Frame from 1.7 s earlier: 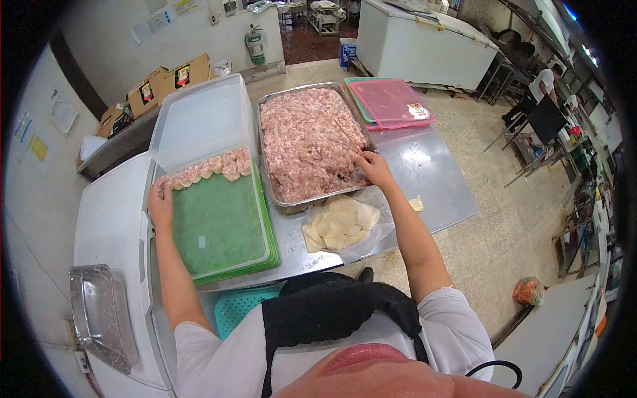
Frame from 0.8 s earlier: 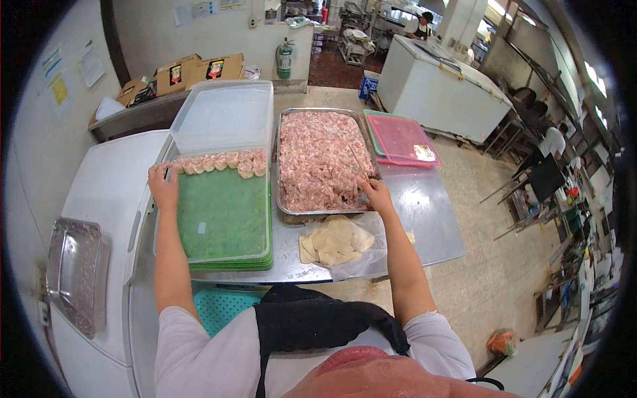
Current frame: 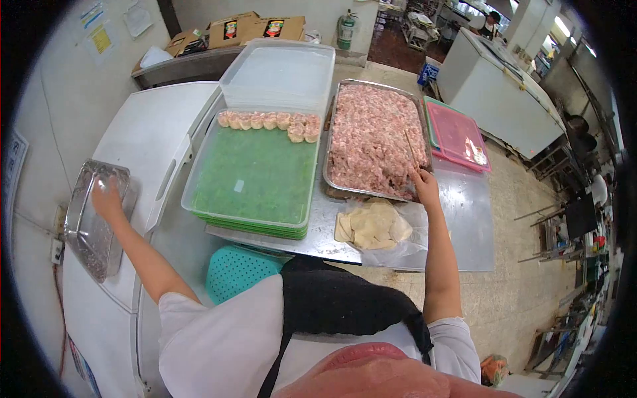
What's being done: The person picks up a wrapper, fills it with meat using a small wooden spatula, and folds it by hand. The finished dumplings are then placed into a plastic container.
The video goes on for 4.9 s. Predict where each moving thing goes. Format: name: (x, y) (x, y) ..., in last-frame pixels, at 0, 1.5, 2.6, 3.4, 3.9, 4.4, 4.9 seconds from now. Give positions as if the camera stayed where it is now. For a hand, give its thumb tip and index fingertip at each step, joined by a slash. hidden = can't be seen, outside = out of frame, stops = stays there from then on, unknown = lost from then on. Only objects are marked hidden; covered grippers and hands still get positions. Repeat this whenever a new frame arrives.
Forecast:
empty metal tray: (97, 219) (116, 177) (123, 161) (123, 159) (124, 153) (135, 116) (135, 118)
left hand: (110, 174)/(97, 174) (143, 166)/(140, 182) (168, 133)/(157, 140) (132, 191)/(119, 181) (140, 170)/(135, 168) (155, 116)/(154, 111) (150, 127)/(155, 116)

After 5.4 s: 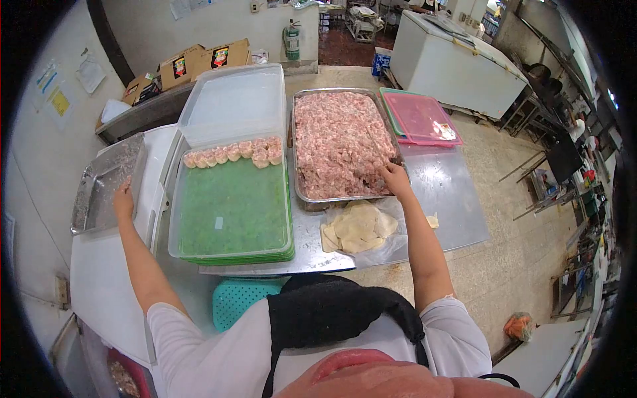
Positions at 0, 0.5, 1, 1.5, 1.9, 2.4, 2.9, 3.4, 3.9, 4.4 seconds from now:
small wooden spatula: (376, 154) (377, 152) (380, 153) (385, 167) (389, 178) (394, 193) (359, 203) (378, 186) (375, 190) (367, 177)
left hand: (128, 185)/(129, 173) (128, 186)/(130, 173) (129, 185)/(130, 173) (130, 147)/(124, 136) (369, 233)/(366, 222) (363, 218)/(357, 210) (334, 215)/(335, 206) (362, 221)/(359, 212) (360, 223)/(359, 216) (338, 204)/(340, 198)
right hand: (377, 163)/(380, 170) (377, 163)/(381, 170) (377, 162)/(383, 169) (386, 151)/(390, 149) (395, 192)/(393, 184) (410, 213)/(409, 208) (371, 215)/(370, 202) (395, 182)/(397, 183) (397, 186)/(400, 187) (393, 168)/(395, 169)

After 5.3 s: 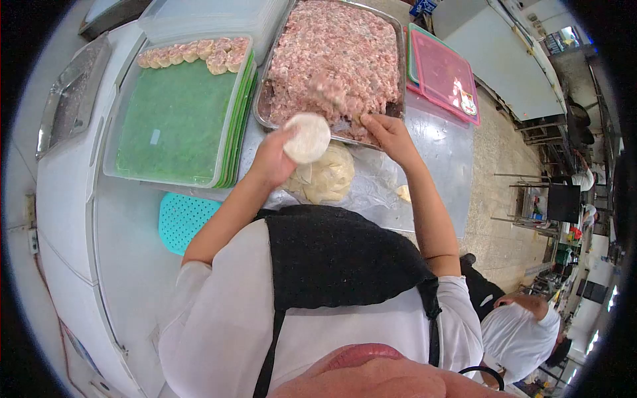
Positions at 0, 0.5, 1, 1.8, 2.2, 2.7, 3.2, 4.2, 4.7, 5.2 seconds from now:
small wooden spatula: (343, 107) (362, 119) (413, 93) (387, 110) (408, 112) (336, 93) (301, 82) (399, 114) (381, 126) (362, 141)
dumpling wrapper / dumpling: (307, 137) (323, 110) (360, 90) (330, 97) (358, 97) (282, 81) (173, 70) (200, 65) stops
left hand: (296, 121)/(310, 118) (292, 73)/(322, 63) (352, 73)/(352, 62) (354, 102)/(341, 84) (373, 112)/(366, 84) (306, 101)/(297, 73) (178, 84)/(172, 52) (314, 137)/(314, 131) (331, 158)/(331, 152) (298, 128)/(308, 116)
right hand: (363, 117)/(356, 126) (387, 137)/(385, 127) (439, 118)/(429, 114) (412, 126)/(404, 112) (436, 129)/(424, 118) (384, 119)/(379, 99) (320, 113)/(324, 99) (416, 115)/(419, 119) (401, 125)/(402, 126) (382, 142)/(384, 143)

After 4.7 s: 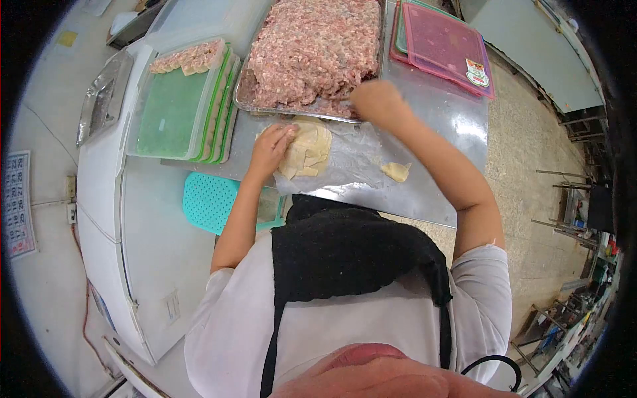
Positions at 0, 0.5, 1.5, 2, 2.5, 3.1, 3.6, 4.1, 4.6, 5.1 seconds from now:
small wooden spatula: (343, 98) (323, 114) (299, 72) (315, 86) (340, 55) (335, 97) (343, 75) (213, 93) (311, 105) (320, 103)
dumpling wrapper / dumpling: hidden (272, 122) (271, 92) (288, 78) (300, 74) (299, 95) (270, 77) (212, 81) (178, 70) (190, 72)
left hand: (293, 133)/(296, 128) (247, 107)/(261, 96) (249, 80)/(262, 73) (243, 58)/(275, 46) (293, 69)/(293, 51) (309, 106)/(306, 89) (280, 85)/(274, 59) (208, 103)/(209, 79) (170, 81)/(162, 62) (180, 71)/(173, 49)
right hand: (366, 94)/(369, 95) (343, 113)/(350, 114) (299, 79)/(305, 87) (337, 101)/(337, 89) (375, 76)/(375, 80) (361, 99)/(355, 89) (374, 85)/(374, 80) (245, 99)/(246, 83) (317, 129)/(324, 120) (342, 120)/(351, 127)

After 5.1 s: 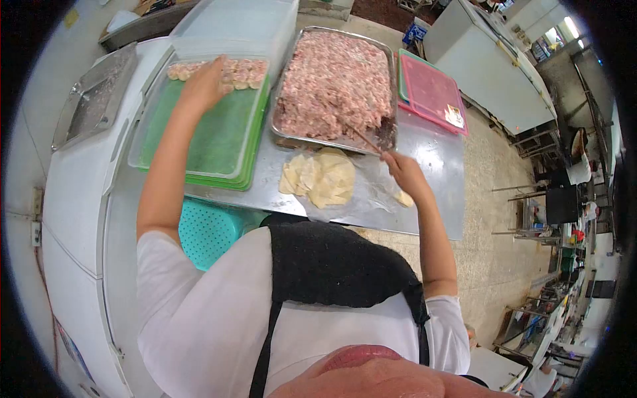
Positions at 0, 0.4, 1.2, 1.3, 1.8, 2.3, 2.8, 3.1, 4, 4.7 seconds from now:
small wooden spatula: (363, 138) (372, 135) (372, 130) (372, 133) (376, 150) (375, 128) (395, 132) (378, 150) (359, 126) (363, 128)
dumpling wrapper / dumpling: (226, 86) (213, 76) stops
dumpling wrapper / dumpling: hidden hidden hidden hidden hidden hidden hidden (327, 170) (332, 118) (334, 111)
left hand: (226, 80)/(224, 54) (319, 143)/(315, 136) (312, 146)/(310, 140) (310, 151)/(310, 146) (342, 188)/(345, 169) (349, 173)/(344, 160) (348, 179)/(353, 167) (324, 162)/(329, 160) (297, 94)/(328, 92) (303, 88)/(333, 85)
right hand: (385, 153)/(387, 160) (386, 143)/(386, 148) (386, 145)/(383, 152) (386, 150)/(383, 156) (396, 160)/(394, 165) (390, 127)/(393, 126) (408, 138)/(412, 139) (395, 151)/(402, 154) (385, 135)/(383, 131) (384, 137)/(379, 131)

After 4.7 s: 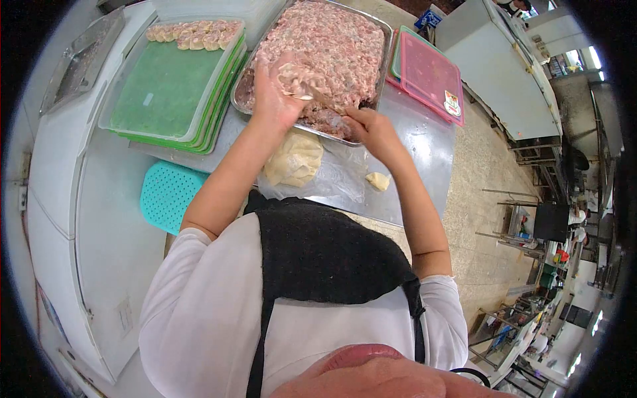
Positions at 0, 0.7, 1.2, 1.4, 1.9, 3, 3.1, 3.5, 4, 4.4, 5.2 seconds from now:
small wooden spatula: (326, 102) (342, 89) (343, 77) (341, 90) (338, 90) (322, 99) (322, 98) (321, 104) (358, 108) (356, 131) (323, 124)
dumpling wrapper / dumpling: (295, 82) (302, 74) (302, 79) (306, 82) (308, 76) (152, 46) (158, 43) (176, 43) stops
left hand: (261, 55)/(299, 53) (311, 89)/(321, 54) (314, 87)/(304, 73) (319, 93)/(305, 73) (322, 88)/(316, 57) (154, 51)/(150, 36) (161, 48)/(158, 28) (181, 45)/(179, 14) (300, 145)/(295, 136) (301, 150)/(295, 144) (255, 69)/(264, 66)
right hand: (349, 114)/(346, 107) (366, 106)/(362, 113) (378, 98)/(377, 87) (364, 105)/(362, 94) (366, 106)/(362, 97) (324, 125)/(327, 121) (329, 129)/(330, 124) (343, 126)/(346, 134) (375, 104)/(378, 106) (380, 124)/(381, 125) (337, 122)/(343, 132)

